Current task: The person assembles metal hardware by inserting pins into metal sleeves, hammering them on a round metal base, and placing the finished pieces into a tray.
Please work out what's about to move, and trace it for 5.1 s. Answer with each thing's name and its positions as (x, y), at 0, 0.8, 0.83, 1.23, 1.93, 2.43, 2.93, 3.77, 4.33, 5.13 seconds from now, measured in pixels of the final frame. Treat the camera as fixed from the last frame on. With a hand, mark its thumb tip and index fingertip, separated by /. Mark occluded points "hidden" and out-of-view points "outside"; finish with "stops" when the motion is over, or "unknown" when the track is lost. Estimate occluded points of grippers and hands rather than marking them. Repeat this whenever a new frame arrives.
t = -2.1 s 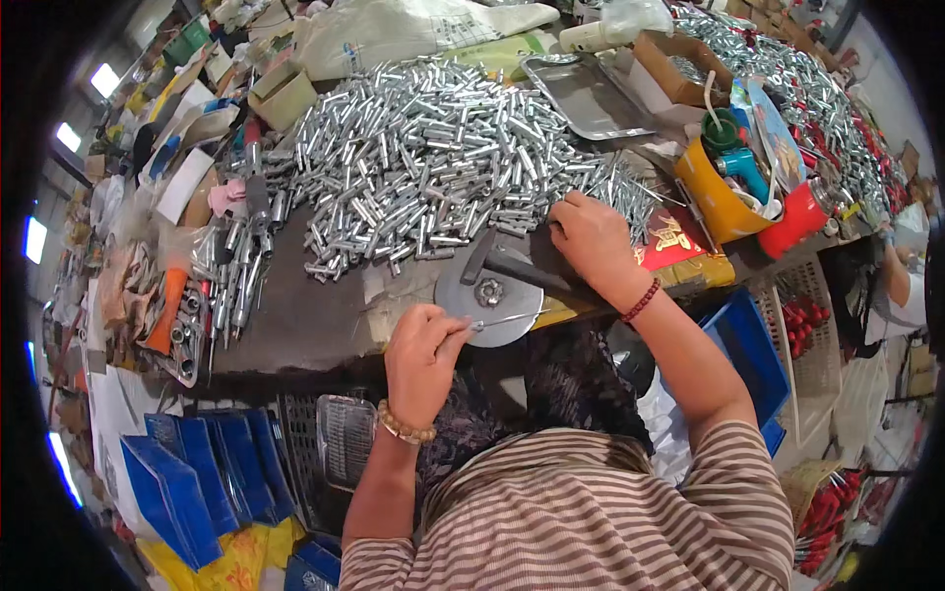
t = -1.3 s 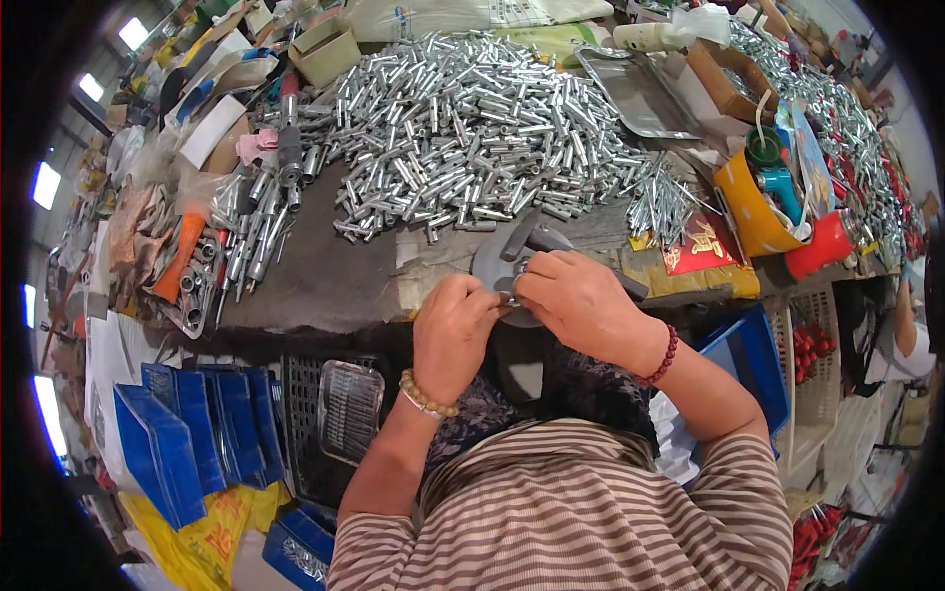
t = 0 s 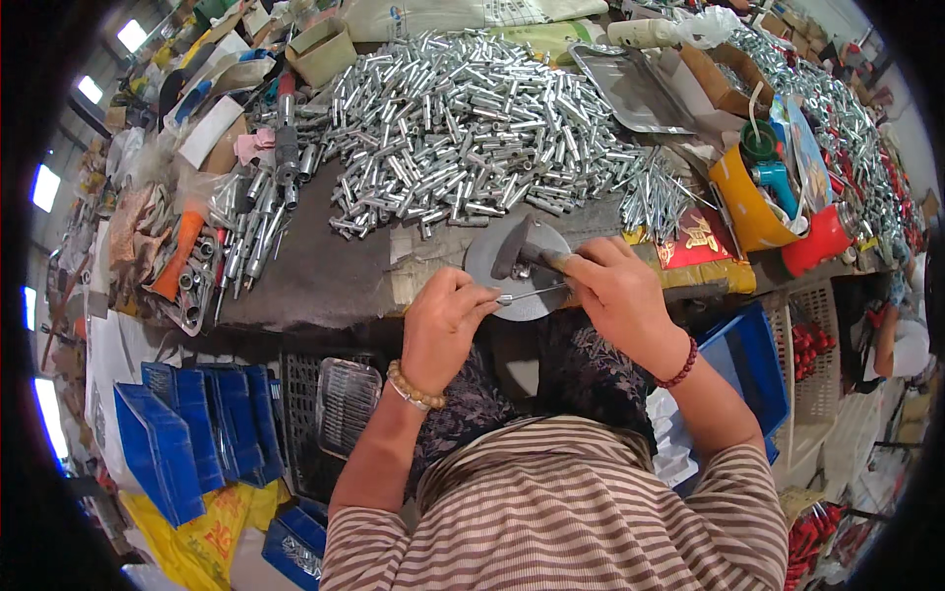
metal sleeve with pin attached: (514, 297) (504, 316) (504, 316) (380, 371) (350, 377) hidden hidden hidden hidden hidden
silver metal sleeve: hidden hidden hidden hidden hidden hidden (356, 241) (467, 288) (489, 294) (497, 299)
left hand: (492, 308)/(490, 296) (501, 327)/(468, 288) (506, 326)/(471, 287) (373, 369)/(351, 357) (348, 374)/(337, 376) (288, 314)/(276, 311) (360, 255)/(350, 240) (478, 294)/(469, 279) (480, 300)/(480, 287) (487, 305)/(488, 295)
right hand: (571, 283)/(557, 257) (526, 368)/(525, 347) (527, 367)/(525, 344) (553, 314)/(545, 288) (549, 315)/(539, 295) (542, 326)/(534, 311) (552, 337)/(543, 321) (627, 238)/(627, 231) (536, 300)/(535, 293) (530, 302)/(530, 294)

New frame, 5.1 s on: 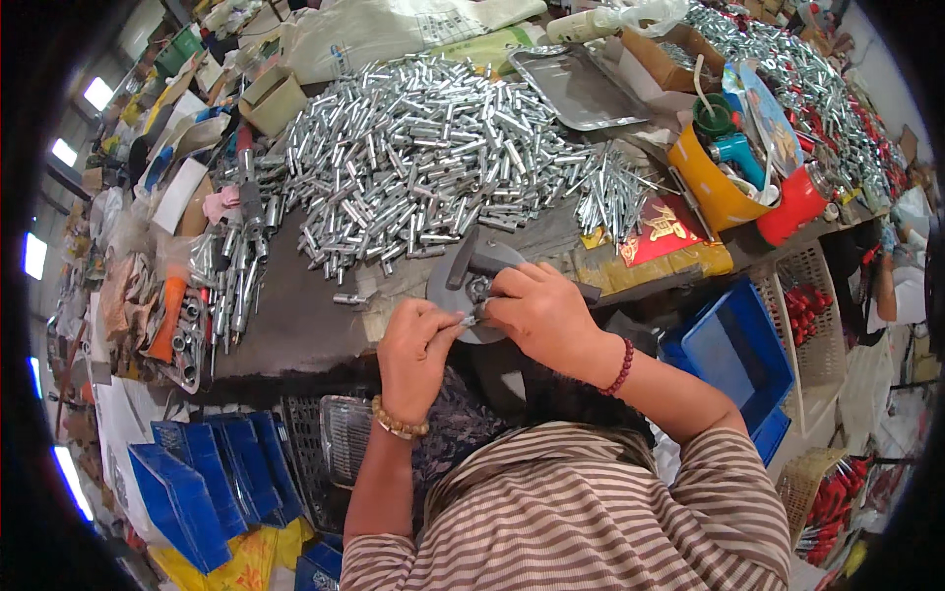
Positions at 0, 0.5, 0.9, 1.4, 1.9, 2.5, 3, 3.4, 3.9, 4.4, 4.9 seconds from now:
hammer with dark handle: (499, 266) (499, 266) (499, 266) (499, 266) (499, 266) (499, 266) (499, 266) (499, 266) (499, 266) (499, 266) (518, 285)
thin metal pin: (481, 312) (498, 312) (510, 313) hidden hidden hidden hidden hidden hidden hidden (509, 308)
left hand: (456, 328)/(456, 318) (451, 329)/(446, 323) (468, 329)/(464, 321) (461, 325)/(454, 318) (449, 335)/(446, 327) (429, 335)/(436, 323) (425, 332)/(432, 324) (430, 335)/(433, 326) (460, 327)/(457, 319) stops
right hand: (498, 319)/(496, 312) (546, 209)/(555, 202) (529, 265)/(533, 252) (480, 320)/(475, 307) (473, 318)/(475, 302) (457, 324)/(453, 303) (454, 327)/(450, 303) (455, 328)/(451, 303) (485, 310)/(471, 274) (476, 316)/(457, 293) (549, 303)/(537, 272)

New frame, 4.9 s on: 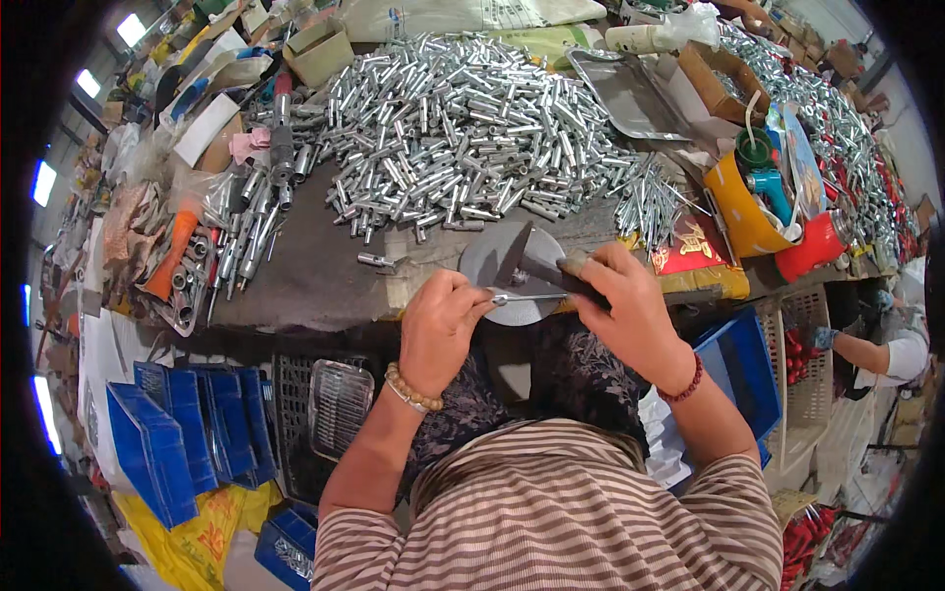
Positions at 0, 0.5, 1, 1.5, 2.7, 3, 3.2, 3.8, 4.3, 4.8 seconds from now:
hammer with dark handle: (552, 275) (544, 291) (548, 248) (561, 243) stops
thin metal pin: (537, 297) (520, 295) (535, 290) (520, 297) (512, 294) (508, 293) (512, 292) (515, 294) hidden hidden
left hand: (483, 306)/(483, 294) (485, 307)/(482, 296) (483, 303)/(484, 293) (484, 304)/(485, 293) (478, 303)/(482, 290) (483, 299)/(483, 287) (482, 298)/(483, 288) (485, 299)/(487, 287) (487, 304)/(485, 295) (457, 308)/(456, 302)
right hand: (579, 298)/(573, 265) (577, 315)/(567, 300) (574, 272)/(562, 246) (539, 301)/(543, 289) (545, 297)/(537, 290) (541, 300)/(528, 292) (537, 299)/(532, 289) (521, 323)/(524, 312) (512, 291)/(495, 257) (490, 297)/(483, 274)

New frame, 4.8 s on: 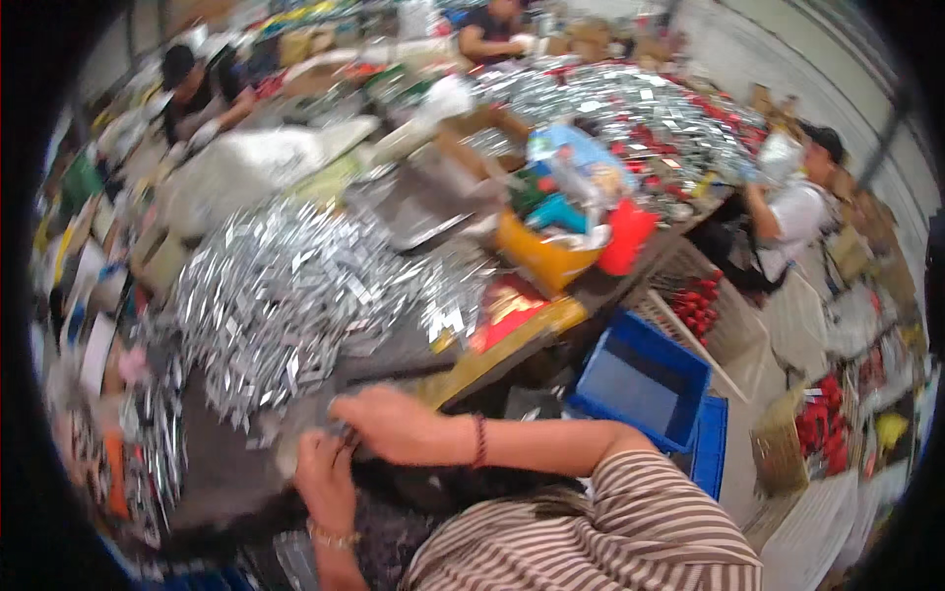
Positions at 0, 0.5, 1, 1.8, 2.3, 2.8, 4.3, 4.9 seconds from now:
hammer with dark handle: (391, 369) (391, 369) (391, 369) (394, 392) (404, 406) (381, 384) stops
silver metal sleeve: hidden hidden hidden (369, 428) (370, 428) (371, 435) (315, 554) hidden
left hand: (344, 449)/(340, 446) (342, 438)/(337, 433) (334, 445)/(335, 439) (360, 436)/(356, 426) (360, 439)/(355, 429) (363, 443)/(360, 431) (318, 552)/(305, 555) (270, 554)/(275, 555)
right hand: (362, 431)/(346, 416) (360, 441)/(345, 427) (357, 441)/(345, 428) (433, 405)/(403, 388) (442, 417)/(402, 409) (409, 398)/(391, 389) (413, 425)/(395, 409) (406, 432)/(394, 422)

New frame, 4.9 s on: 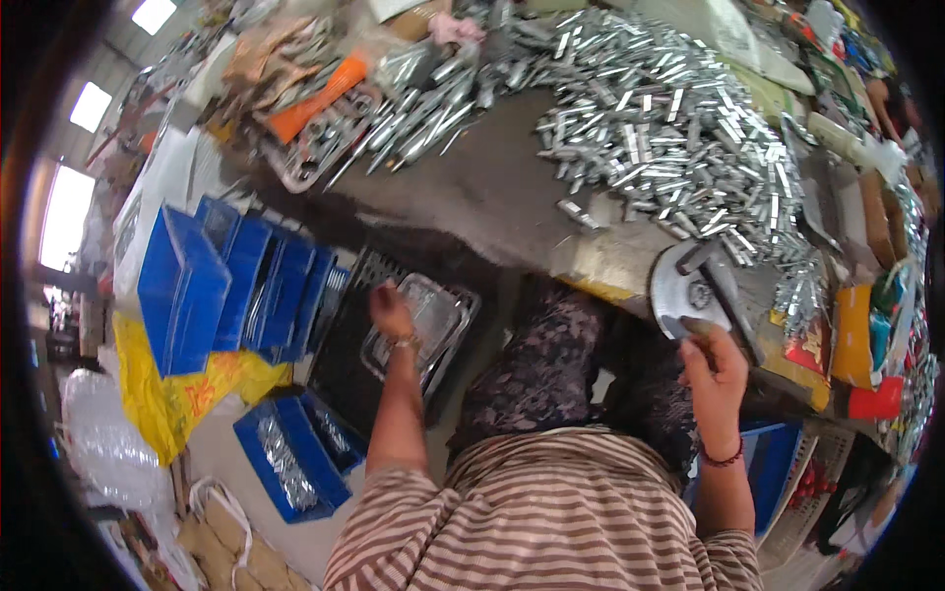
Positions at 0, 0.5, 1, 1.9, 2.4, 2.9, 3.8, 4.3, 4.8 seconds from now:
silver metal sleeve: (577, 214) (572, 214) (636, 261) (661, 303) (659, 306) (664, 310) stops
thin metal pin: hidden hidden hidden (789, 335) (690, 325) (686, 321) (691, 329) stops
left hand: (389, 281)/(390, 284) (556, 220)/(574, 206) (629, 249)/(631, 228) (655, 308)/(660, 292) (652, 313)/(655, 299) stops
right hand: (685, 345)/(684, 327) (679, 361)/(681, 342) (781, 340)/(784, 329) (779, 327)/(787, 320) (708, 339)/(708, 332) (704, 340)/(703, 331) (753, 285)/(760, 285) (748, 282)/(753, 278) (744, 279)/(752, 273)

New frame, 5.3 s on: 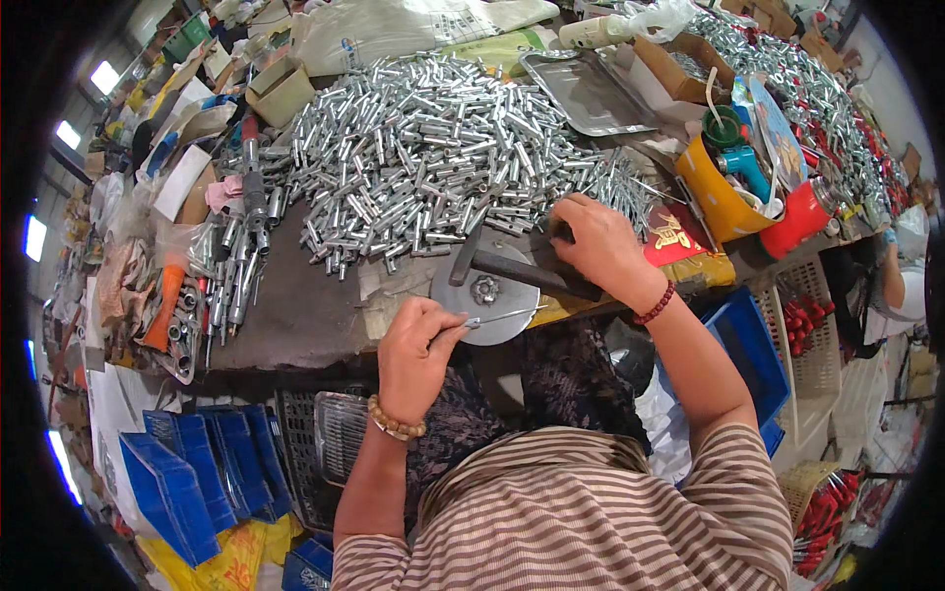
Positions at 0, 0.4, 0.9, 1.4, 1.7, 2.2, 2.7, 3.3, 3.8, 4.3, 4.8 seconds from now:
hammer with dark handle: (518, 272) (518, 272) (518, 272) (515, 271) (540, 310) (510, 271) (520, 275) stops
silver metal sleeve: (470, 322) (473, 321) (472, 320) (472, 319) (472, 319) (472, 321) (471, 320) (390, 352) (348, 416) hidden hidden
thin metal pin: (509, 315) (489, 317) (500, 315) (511, 313) (502, 315) (510, 310) (496, 354) (419, 391) hidden hidden hidden
left hand: (461, 330)/(458, 319) (458, 328)/(458, 316) (457, 326)/(454, 322) (463, 327)/(460, 319) (462, 326)/(460, 317) (460, 331)/(461, 317) (455, 339)/(429, 300) (401, 370)/(370, 347) (353, 412)/(335, 413) (310, 414)/(305, 416) (399, 268)/(377, 255)
right hand: (557, 239)/(563, 224) (499, 312)/(480, 275) (480, 318)/(451, 292) (546, 291)/(533, 264) (566, 342)/(542, 314) (546, 304)/(526, 273) (512, 379)/(513, 363) (518, 348)/(508, 324) (528, 318)/(516, 294) (507, 338)/(495, 324) (506, 347)/(499, 326)

